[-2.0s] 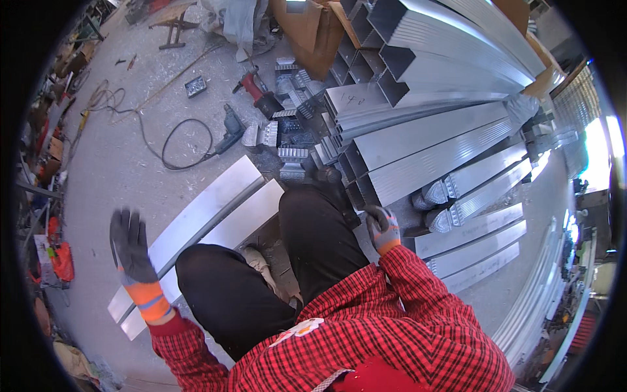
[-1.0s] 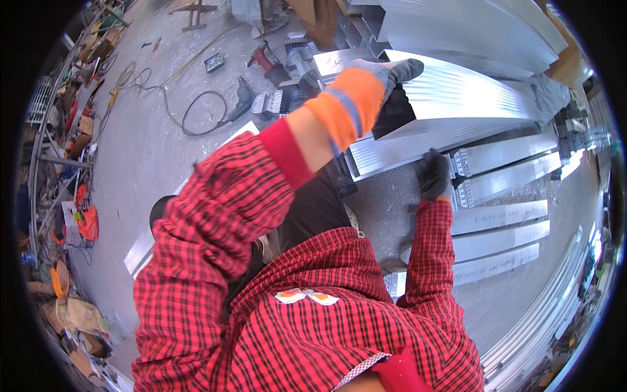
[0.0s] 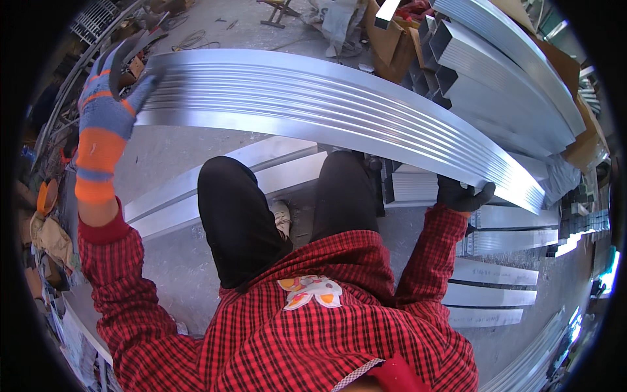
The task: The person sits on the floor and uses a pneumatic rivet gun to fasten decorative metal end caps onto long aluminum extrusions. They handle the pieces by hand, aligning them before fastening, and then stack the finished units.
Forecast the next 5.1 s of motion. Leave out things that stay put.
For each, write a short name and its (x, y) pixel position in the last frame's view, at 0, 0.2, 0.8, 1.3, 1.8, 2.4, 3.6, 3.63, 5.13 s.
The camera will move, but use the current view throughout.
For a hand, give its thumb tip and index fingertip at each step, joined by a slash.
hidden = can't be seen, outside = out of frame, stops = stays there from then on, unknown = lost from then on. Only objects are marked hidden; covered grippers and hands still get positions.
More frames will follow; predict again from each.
long fluted aluminum extrusion: (362, 110) (368, 114) (344, 86) (214, 62) (179, 154) (227, 224) (228, 194) (229, 192) (239, 205)
decorative metal end cap: (347, 149) (347, 149) (347, 149) (347, 149) (347, 149) (347, 149) (347, 149) (347, 149) (334, 183)
left hand: (164, 78)/(148, 40) (319, 170)/(352, 74) (298, 136)/(327, 42) (110, 177)/(99, 105) (137, 242)/(127, 198) (183, 254)/(193, 236) (207, 234)/(192, 214) (208, 232)/(194, 212) (264, 220)/(262, 193)
right hand: (492, 185)/(479, 153) (487, 175)/(477, 140) (425, 142)/(410, 104) (472, 58)/(465, 60) (362, 71)/(363, 71) (358, 179)/(367, 184) (316, 156)/(323, 155) (315, 155)/(324, 153) (342, 195)/(333, 175)

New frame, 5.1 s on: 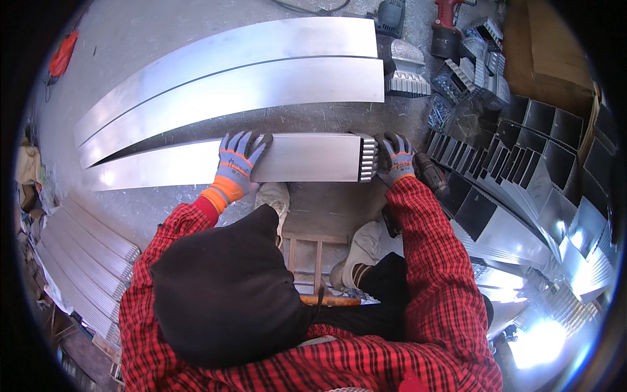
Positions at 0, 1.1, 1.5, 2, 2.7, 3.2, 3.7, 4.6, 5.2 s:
long fluted aluminum extrusion: (225, 93) (225, 93) (225, 93) (226, 102) (225, 120) stops
decorative metal end cap: (407, 71) (407, 71) (407, 71) (409, 73) (403, 95) (390, 112) (385, 109) stops
left hand: (260, 182)/(265, 140) (267, 183)/(280, 142) (275, 185)/(284, 147) (279, 128)/(282, 79) (263, 136)/(266, 88) (244, 136)/(242, 87) (253, 134)/(254, 88) stops
right hand: (377, 170)/(379, 139) (378, 172)/(378, 139) (375, 179)/(376, 145) (402, 99)/(421, 66) (413, 98)/(393, 70) (390, 123)/(387, 91) stops

